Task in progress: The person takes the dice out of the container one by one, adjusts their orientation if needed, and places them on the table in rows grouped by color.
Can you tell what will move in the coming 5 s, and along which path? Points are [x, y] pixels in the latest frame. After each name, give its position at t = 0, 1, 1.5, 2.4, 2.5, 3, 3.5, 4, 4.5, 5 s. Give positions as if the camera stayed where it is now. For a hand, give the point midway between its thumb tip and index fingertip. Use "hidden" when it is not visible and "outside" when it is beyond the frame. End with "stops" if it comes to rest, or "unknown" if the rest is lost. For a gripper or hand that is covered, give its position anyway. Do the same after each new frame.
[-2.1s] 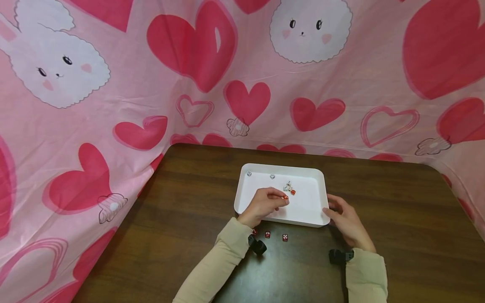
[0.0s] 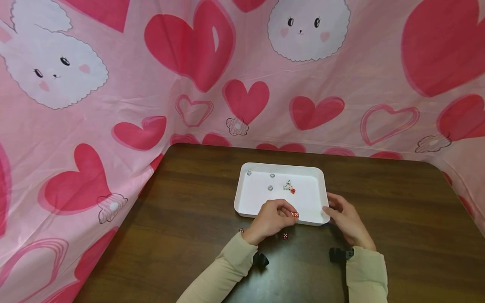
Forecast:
red die: [296, 215] [300, 225] [302, 230] [303, 236] stops
left hand: [298, 220] [301, 231] [302, 237] [304, 241] stops

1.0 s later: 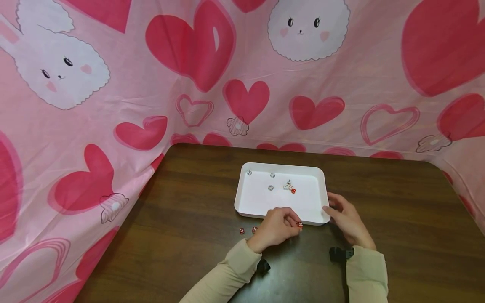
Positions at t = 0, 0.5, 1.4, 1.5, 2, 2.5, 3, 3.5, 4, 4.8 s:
red die: [300, 225] [302, 230] [303, 235] stops
left hand: [301, 230] [302, 236] [304, 241] stops

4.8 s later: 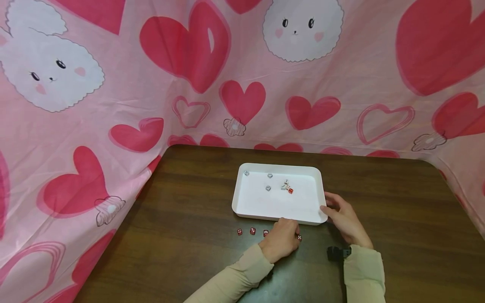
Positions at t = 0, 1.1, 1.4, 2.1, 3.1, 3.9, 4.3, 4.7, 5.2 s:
red die: [290, 191] [290, 191] [290, 191] [290, 191] [291, 191] [290, 193] [286, 200] [284, 204] [284, 205]
left hand: [299, 241] [292, 220] [285, 211] [292, 187] [292, 192] [292, 196] [288, 203] [285, 209] [285, 209]

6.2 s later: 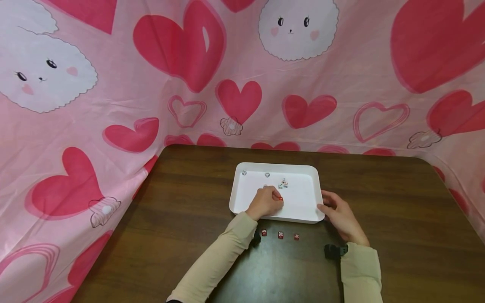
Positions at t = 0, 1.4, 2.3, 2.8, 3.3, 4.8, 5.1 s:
red die: [280, 199] [281, 197] [283, 198] [285, 199] [287, 201] [294, 209] [295, 210]
left hand: [281, 203] [284, 201] [287, 203] [288, 203] [290, 206] [296, 215] [297, 216]

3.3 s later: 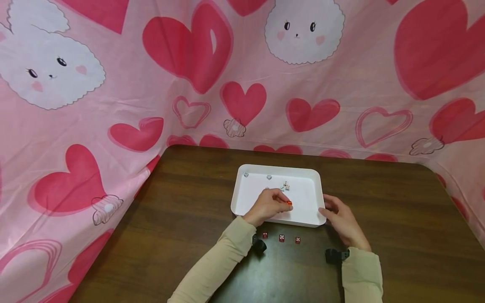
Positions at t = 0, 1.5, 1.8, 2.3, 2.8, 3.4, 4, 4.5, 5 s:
red die: [289, 203] [296, 212] [297, 213] [301, 217] [305, 223] [307, 227] [310, 232] [311, 235] [311, 237]
left hand: [292, 208] [298, 217] [299, 218] [303, 223] [306, 229] [309, 234] [312, 239] [314, 243] [313, 243]

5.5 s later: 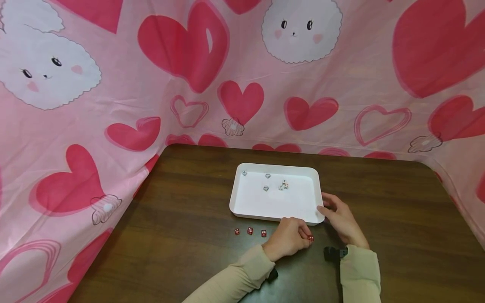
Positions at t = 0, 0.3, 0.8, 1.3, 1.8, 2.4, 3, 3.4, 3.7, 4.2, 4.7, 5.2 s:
left hand: [312, 244] [312, 245] [312, 245] [312, 246] [312, 247] [312, 247] [312, 246] [308, 233] [291, 218] [240, 192] [238, 199] [237, 200]

